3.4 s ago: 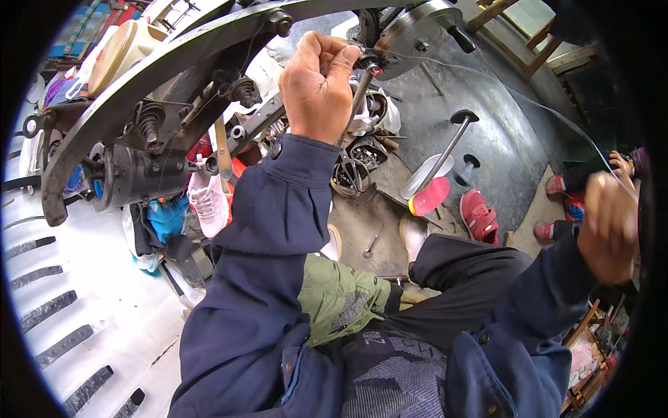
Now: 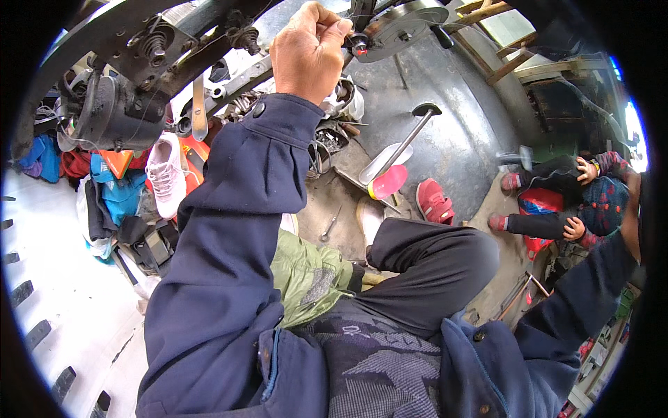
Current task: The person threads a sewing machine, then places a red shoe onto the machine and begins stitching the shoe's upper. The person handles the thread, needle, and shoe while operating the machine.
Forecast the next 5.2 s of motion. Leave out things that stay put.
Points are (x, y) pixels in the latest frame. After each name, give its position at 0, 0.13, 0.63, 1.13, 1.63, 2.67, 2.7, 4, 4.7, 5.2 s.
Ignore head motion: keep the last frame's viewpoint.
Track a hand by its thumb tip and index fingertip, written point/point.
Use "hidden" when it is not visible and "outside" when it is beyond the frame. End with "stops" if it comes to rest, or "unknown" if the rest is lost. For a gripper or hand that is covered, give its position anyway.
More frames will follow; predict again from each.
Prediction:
thin pale sewing thread: hidden (580, 101) (557, 92) (564, 96) (570, 100) hidden hidden (338, 46) hidden hidden
left hand: (343, 28)/(337, 34) (342, 25)/(335, 32) (344, 25)/(337, 28) (344, 21)/(336, 25) (340, 23)/(334, 26) (335, 28)/(332, 33) (335, 28)/(333, 33) (334, 43)/(327, 40) (350, 40)/(338, 43) (354, 37)/(341, 43)

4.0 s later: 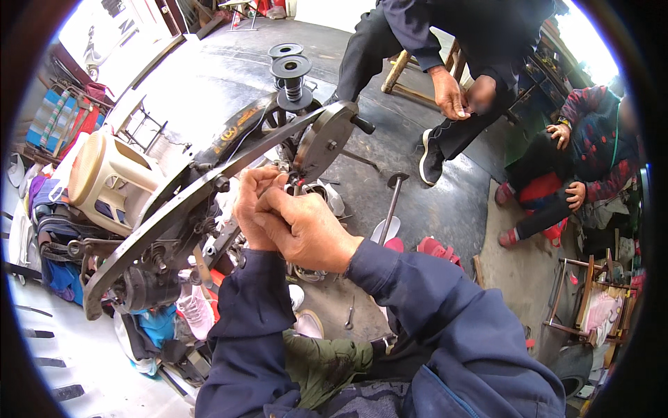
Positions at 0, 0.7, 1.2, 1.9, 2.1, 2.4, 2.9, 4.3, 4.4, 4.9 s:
thin pale sewing thread: (280, 186) hidden hidden hidden hidden hidden hidden hidden hidden (318, 200)
right hand: (261, 220)/(264, 215) (357, 219)/(358, 189) (378, 142)/(385, 115) (359, 132)/(368, 123) (358, 138)/(366, 130) (328, 183)/(336, 181) (346, 132)/(350, 141) (302, 193)/(311, 186) (308, 191)/(321, 186) (327, 212)/(340, 212)

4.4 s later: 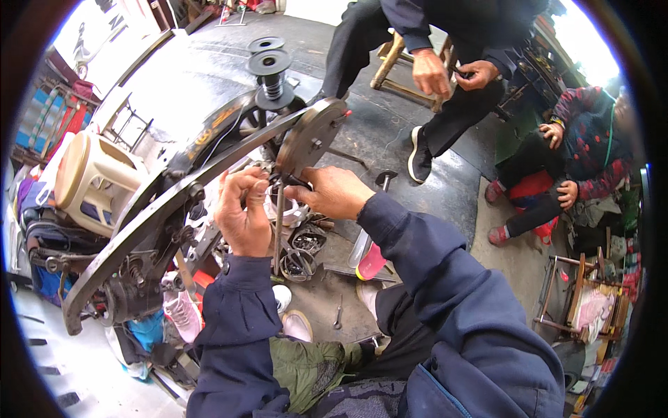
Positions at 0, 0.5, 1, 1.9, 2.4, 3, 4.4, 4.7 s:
thin pale sewing thread: hidden (302, 202) (302, 217) (357, 164) (363, 160) (363, 161) (336, 196) (338, 195)
right hand: (292, 192)/(306, 186) (311, 215)/(325, 215) (313, 228)/(324, 224) (363, 175)/(365, 165) (372, 168)/(371, 160) (370, 171)/(370, 161) (347, 205)/(345, 194) (348, 204)/(346, 193)

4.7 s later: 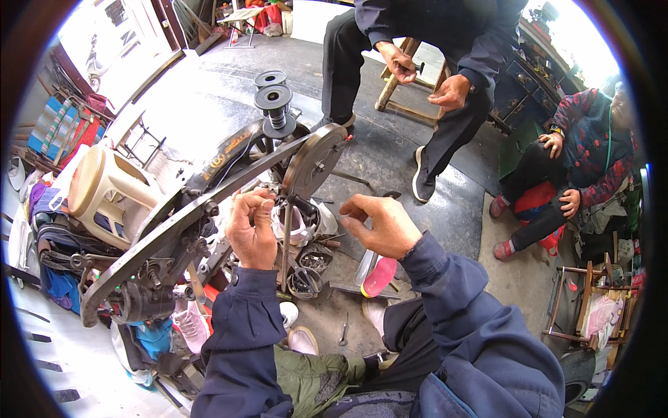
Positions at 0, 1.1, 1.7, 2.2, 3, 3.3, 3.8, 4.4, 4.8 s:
thin pale sewing thread: (340, 214) (322, 201) (290, 217) (329, 207) (350, 201) (352, 204) (330, 240) (295, 333) hidden
right hand: (349, 223)/(348, 212) (352, 209)/(350, 185) (302, 233)/(294, 213) (338, 214)/(342, 209) (360, 205)/(364, 202) (363, 206)/(366, 203) (343, 241)/(345, 238) (311, 361)/(301, 357) (331, 361)/(315, 325)

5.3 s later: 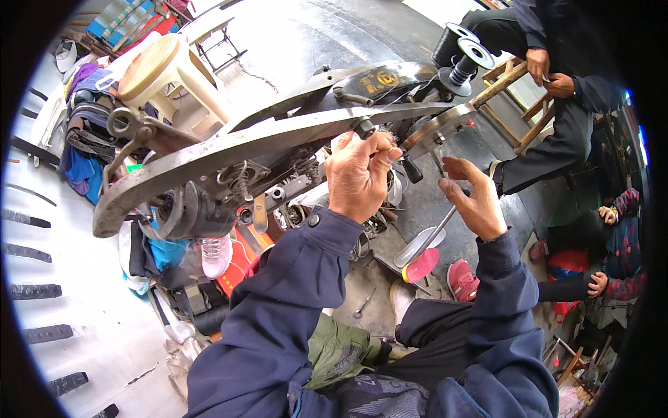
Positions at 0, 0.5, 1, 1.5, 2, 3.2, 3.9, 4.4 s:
thin pale sewing thread: hidden hidden hidden hidden hidden (420, 143) (407, 151) (392, 283)
right hand: (443, 184)/(447, 160) (407, 171)/(409, 166) (468, 128)/(469, 134) (444, 146)/(445, 158) (452, 144)/(447, 147) (457, 135)/(458, 146) (421, 169)/(420, 132) (406, 302)/(422, 298)

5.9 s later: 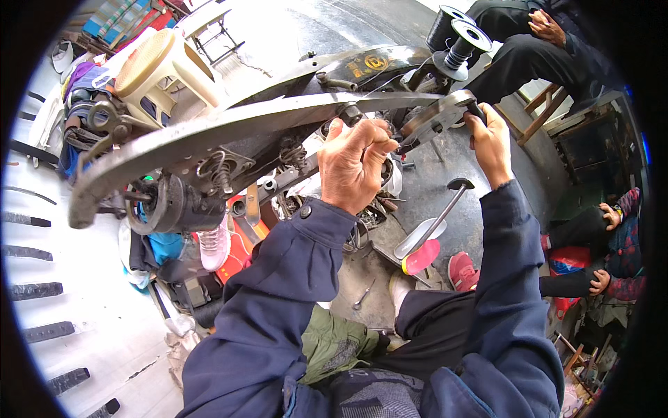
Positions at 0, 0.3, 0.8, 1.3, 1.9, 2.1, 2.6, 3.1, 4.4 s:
thin pale sewing thread: hidden hidden hidden (461, 114) (415, 205) (392, 313) hidden hidden hidden
right hand: (465, 115)/(467, 116) (404, 163)/(410, 168) (423, 152)/(425, 155) (456, 121)/(457, 142) (420, 222)/(425, 220) (400, 357)/(403, 350) (472, 202)/(491, 155) (452, 116)/(456, 111) (431, 139)/(430, 146)

